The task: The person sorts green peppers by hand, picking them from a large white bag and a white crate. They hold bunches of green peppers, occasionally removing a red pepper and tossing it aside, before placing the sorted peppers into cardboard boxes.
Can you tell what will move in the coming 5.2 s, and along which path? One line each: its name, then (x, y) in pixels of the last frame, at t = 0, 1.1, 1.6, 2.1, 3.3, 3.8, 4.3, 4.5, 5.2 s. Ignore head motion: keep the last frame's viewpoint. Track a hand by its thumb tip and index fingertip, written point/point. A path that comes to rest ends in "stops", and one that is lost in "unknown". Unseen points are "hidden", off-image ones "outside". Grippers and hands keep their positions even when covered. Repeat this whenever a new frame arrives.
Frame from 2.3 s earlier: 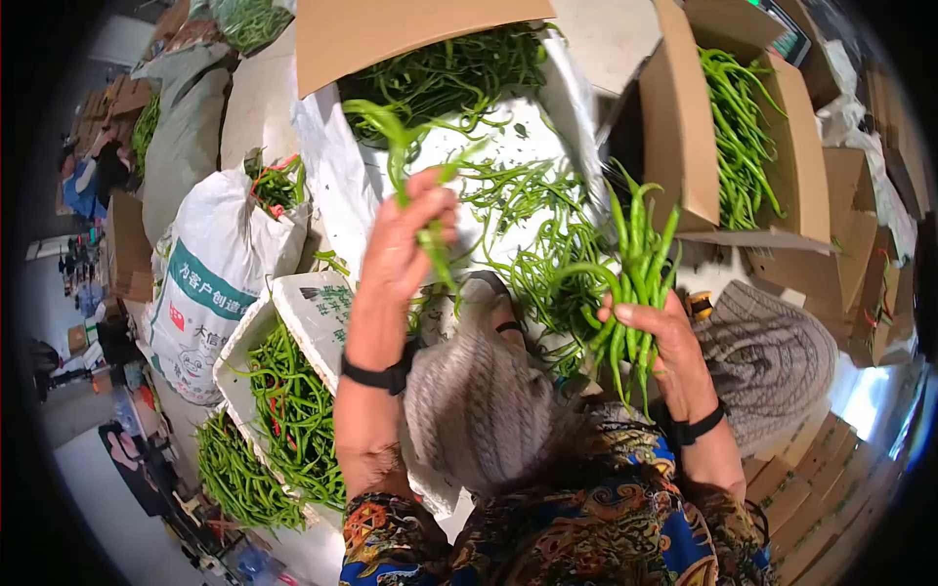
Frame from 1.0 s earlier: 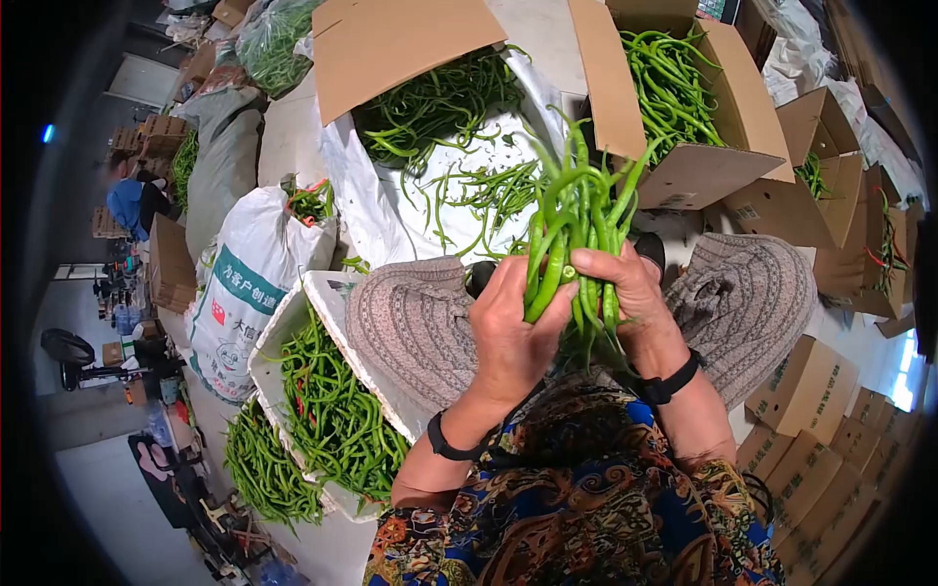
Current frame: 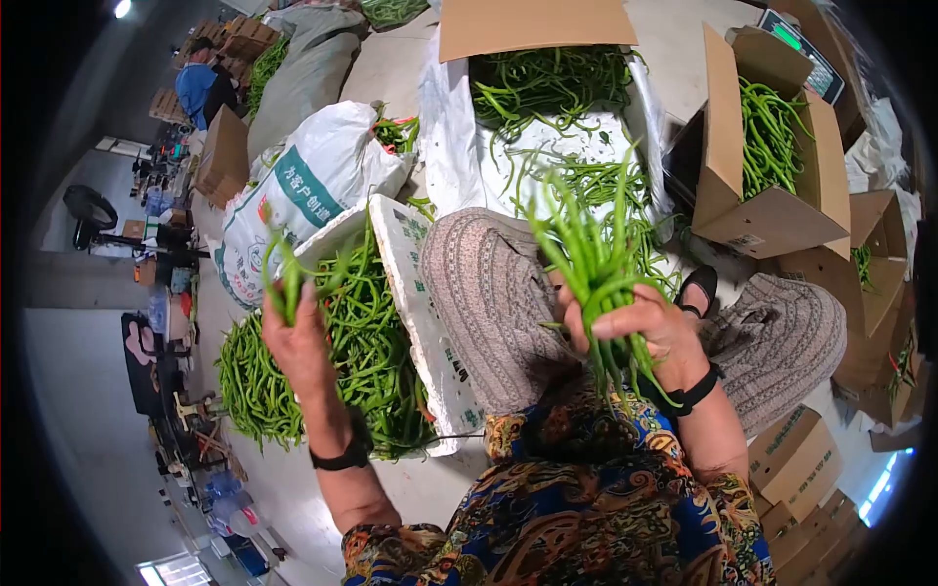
bunch of long green peppers: (598, 278) (626, 224) (633, 232) (615, 235) (586, 236) (620, 242) (634, 256) (638, 252) (647, 257)
long green pepper: hidden (658, 199) (653, 207) (614, 190) (701, 206) hidden hidden hidden hidden
left hand: (308, 286)/(297, 277) (624, 232)/(639, 218) (625, 239)/(640, 225) (618, 227)/(625, 214) (589, 215)/(589, 205) (635, 264)/(633, 227) (629, 261)/(631, 232) (630, 259)/(628, 231) (618, 240)/(630, 222)
right hand: (602, 328)/(565, 293) (663, 260)/(656, 230) (665, 234)/(653, 222) (652, 217)/(647, 200) (722, 298)/(716, 283) (617, 242)/(608, 228) (651, 238)/(632, 233) (634, 248)/(628, 230) (642, 265)/(633, 226)

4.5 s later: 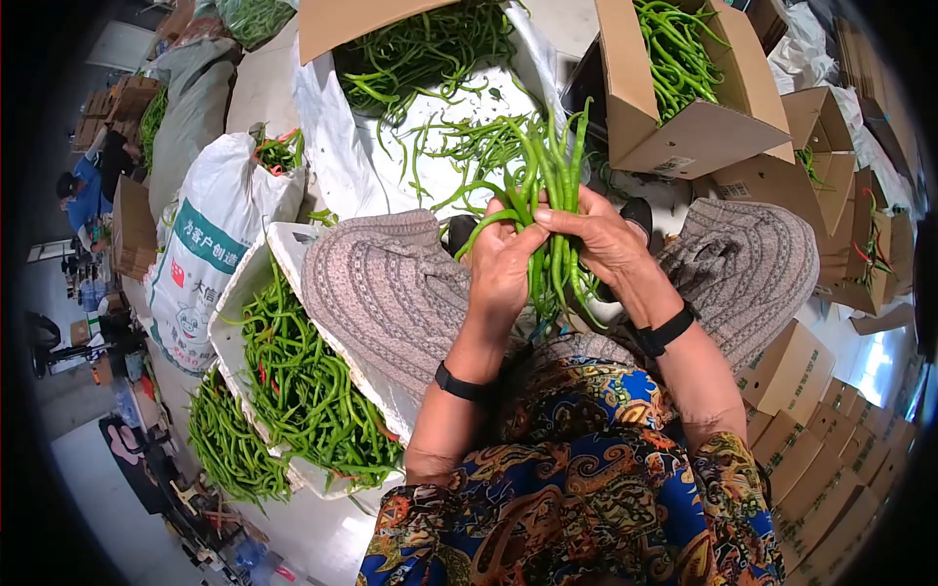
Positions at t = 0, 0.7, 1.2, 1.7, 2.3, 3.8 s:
bunch of long green peppers: (553, 212) (564, 216) (604, 191) (685, 170) (657, 169) (647, 184)
left hand: (544, 223)/(534, 192) (523, 206)/(535, 180) (490, 205)/(502, 174) (489, 221)/(497, 191) (627, 207)/(623, 198) (621, 225)/(611, 193)
right hand: (546, 210)/(535, 190) (560, 228)/(539, 184) (599, 205)/(575, 170) (712, 166)/(659, 114) (650, 189)/(621, 132) (642, 198)/(632, 165)

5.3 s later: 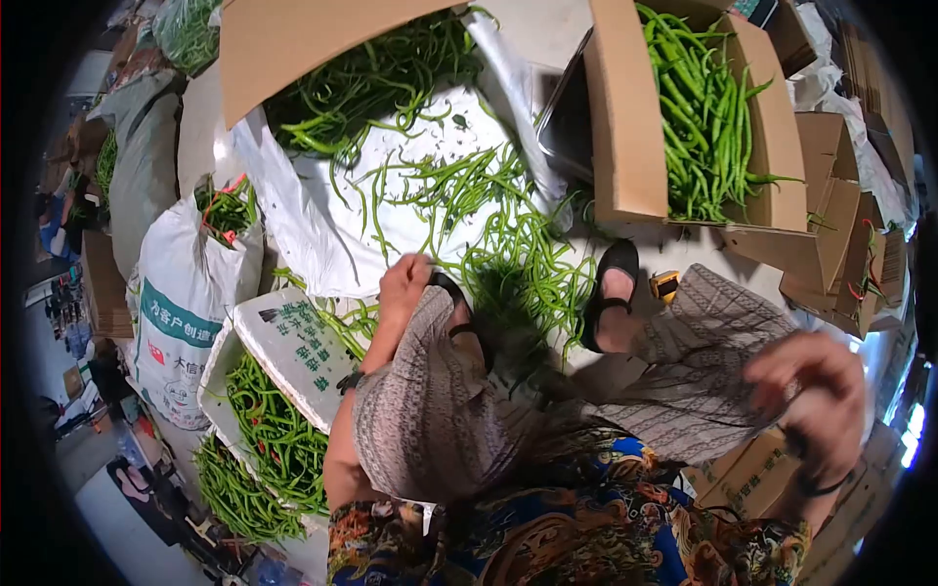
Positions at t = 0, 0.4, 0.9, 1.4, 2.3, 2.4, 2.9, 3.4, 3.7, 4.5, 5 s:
left hand: (426, 268)/(425, 268) (474, 195)/(456, 157) (465, 192)/(457, 175) (492, 178)/(505, 157) (384, 205)/(380, 197) (403, 210)/(394, 204) (394, 202)/(387, 192) (422, 258)/(414, 249) (457, 275)/(454, 268) (513, 265)/(510, 257) (525, 290)/(526, 279)
right hand: (785, 418)/(765, 357) (568, 327)/(566, 318) (570, 302)/(570, 296) (568, 291)/(567, 287) (578, 287)/(578, 281) (577, 288)/(579, 283) (571, 295)/(578, 288) (575, 292)/(582, 287) (576, 294)/(592, 287) (523, 293)/(525, 276) (528, 291)/(538, 271)

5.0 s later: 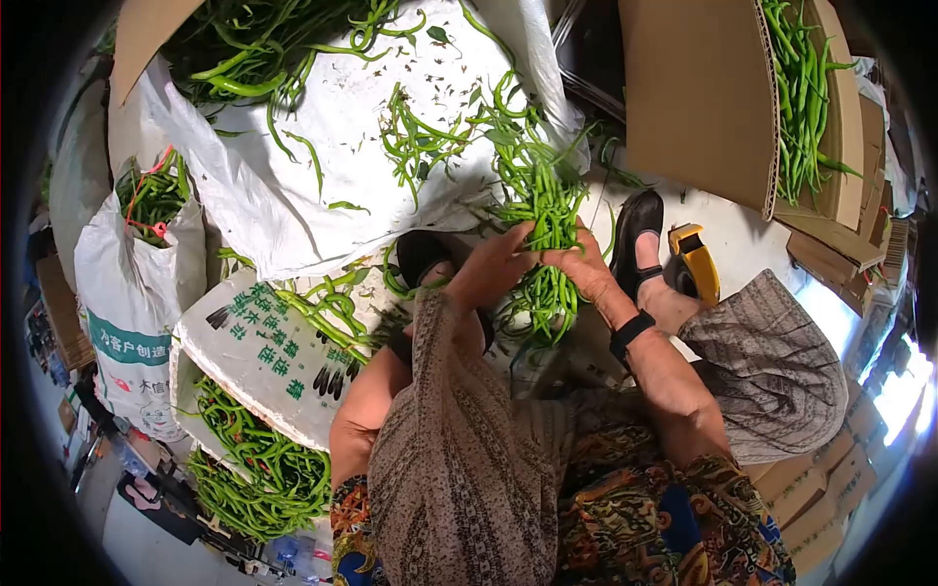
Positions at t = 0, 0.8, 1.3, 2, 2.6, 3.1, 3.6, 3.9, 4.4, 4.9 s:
bunch of thin curly green peppers: (547, 227) (564, 242) (680, 327) (843, 399) (920, 332) (919, 246) (912, 252) (898, 255) (900, 208) (863, 180)
small curved green pepper: hidden hidden hidden hidden hidden hidden hidden (918, 243) (917, 302) (901, 294)
left hand: (537, 256)/(535, 238) (388, 266)/(382, 265) (420, 332)/(423, 326) (391, 327)/(396, 299) (383, 268)/(390, 261) (716, 493)/(711, 395) unknown
right hand: (539, 255)/(549, 226) (585, 265)/(567, 241) (702, 415)/(705, 321) (845, 471)/(859, 421) unknown

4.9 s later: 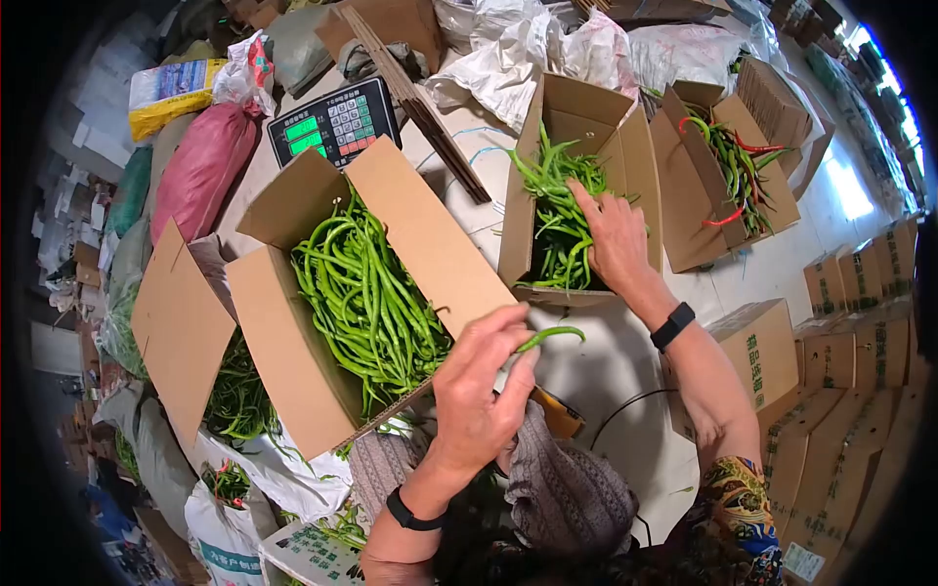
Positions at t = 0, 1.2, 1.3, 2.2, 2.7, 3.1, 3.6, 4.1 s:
bunch of thin curly green peppers: (564, 198) (572, 219) (572, 219) (572, 219) (572, 219) (572, 219) (572, 219) hidden
small curved green pepper: (545, 334) (528, 412) (526, 413) (494, 433) (456, 460) (325, 562) hidden hidden
curled green pepper: hidden hidden hidden hidden (476, 417) (323, 565) hidden hidden
left hand: (529, 352)/(527, 332) (515, 428)/(515, 421) (511, 429)/(511, 422) (479, 449)/(484, 442) (442, 481)/(443, 466) (323, 572)/(315, 532) outside (364, 513)/(359, 500)
right hand: (602, 235)/(572, 183) (586, 177)/(587, 172) (594, 162)/(592, 161) (541, 226)/(553, 218) (473, 421)/(487, 425) (352, 577)/(291, 555) (318, 578)/(320, 550) (483, 491)/(464, 458)

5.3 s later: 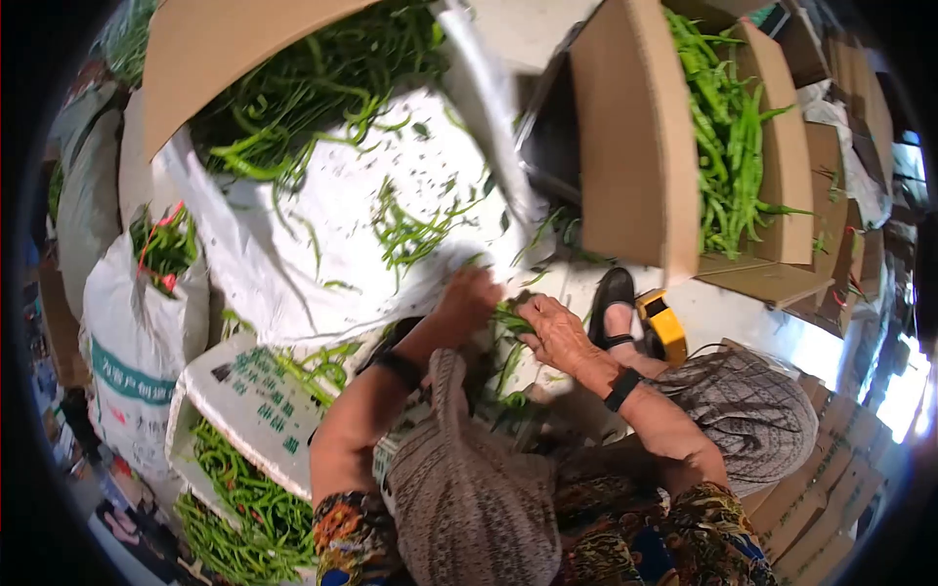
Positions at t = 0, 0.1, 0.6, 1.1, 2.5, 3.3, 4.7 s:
tangled heap of green peppers: (315, 95) (315, 95) (315, 95) (315, 95) (336, 126) (359, 162) (394, 202)
left hand: (491, 299)/(493, 296) (477, 310)/(480, 295) (407, 239)/(403, 218) (252, 124)/(203, 101) (307, 136)/(285, 119) (334, 232)/(314, 184) (337, 261)/(321, 236)
right hand: (530, 336)/(523, 315) (547, 298)/(558, 267) (542, 281)/(545, 281) (441, 214)/(447, 203) (378, 63)/(371, 74) (417, 208)/(412, 207) (502, 243)/(493, 233)

